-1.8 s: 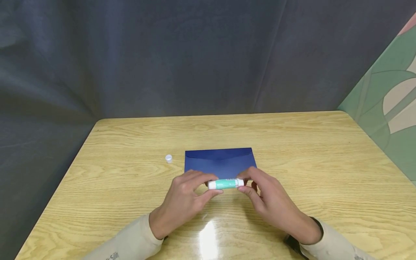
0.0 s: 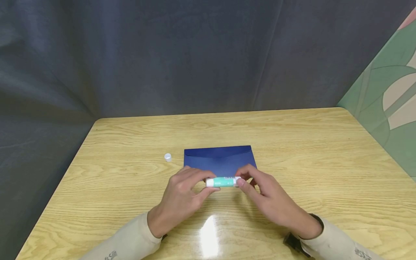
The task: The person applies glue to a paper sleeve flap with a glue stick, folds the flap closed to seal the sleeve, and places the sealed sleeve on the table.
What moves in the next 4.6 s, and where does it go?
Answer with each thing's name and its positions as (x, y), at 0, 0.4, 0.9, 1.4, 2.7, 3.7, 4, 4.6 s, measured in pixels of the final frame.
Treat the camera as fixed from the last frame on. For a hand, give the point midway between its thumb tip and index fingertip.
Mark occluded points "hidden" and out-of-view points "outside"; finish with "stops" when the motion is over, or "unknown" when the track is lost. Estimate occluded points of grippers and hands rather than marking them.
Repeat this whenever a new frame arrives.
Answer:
green and white glue stick: (224, 182) (224, 182) (225, 183) (226, 182) (225, 183) (231, 192) stops
left hand: (222, 186) (223, 185) (223, 186) (223, 186) (223, 186) (228, 194) (229, 196) (218, 188)
right hand: (241, 181) (242, 182) (242, 184) (243, 185) (244, 187) (232, 197) (231, 196) (235, 191)

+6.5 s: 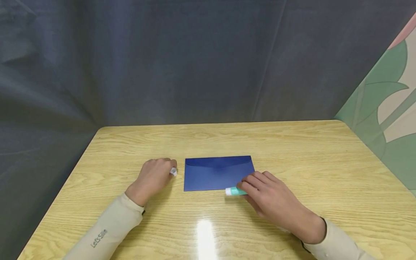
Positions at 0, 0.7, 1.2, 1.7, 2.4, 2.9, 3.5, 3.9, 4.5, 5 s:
green and white glue stick: (240, 191) (239, 192) (239, 192) (239, 192) (239, 193) (237, 197) (235, 198) stops
small white glue stick cap: (174, 171) (174, 171) (179, 170) (187, 174) (205, 192) (213, 196) (218, 199) (220, 200) stops
left hand: (178, 172) (176, 172) (181, 171) (193, 177) (210, 194) (219, 199) (224, 203) (226, 203) stops
right hand: (245, 190) (245, 191) (244, 191) (245, 192) (244, 192) (240, 198) (238, 199) stops

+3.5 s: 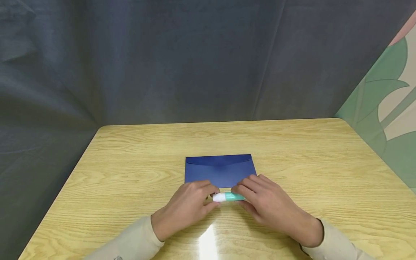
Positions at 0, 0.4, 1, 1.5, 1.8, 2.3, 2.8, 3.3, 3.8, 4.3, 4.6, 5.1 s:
green and white glue stick: (235, 196) (235, 198) (235, 198) (235, 199) (234, 200) (234, 199) (232, 200) (230, 196) (234, 195) (266, 168) (271, 168) (270, 173)
small white glue stick cap: (218, 197) (219, 198) (220, 199) (221, 199) (222, 200) (221, 199) (220, 197) (218, 194) (221, 190) (255, 160) (262, 163) (263, 162)
left hand: (224, 201) (226, 202) (228, 202) (229, 201) (230, 201) (229, 199) (228, 197) (226, 194) (227, 190) (208, 183) (205, 190) (203, 193)
right hand: (238, 197) (238, 198) (238, 199) (236, 200) (235, 201) (234, 200) (235, 201) (236, 199) (238, 197) (267, 170) (274, 171) (270, 175)

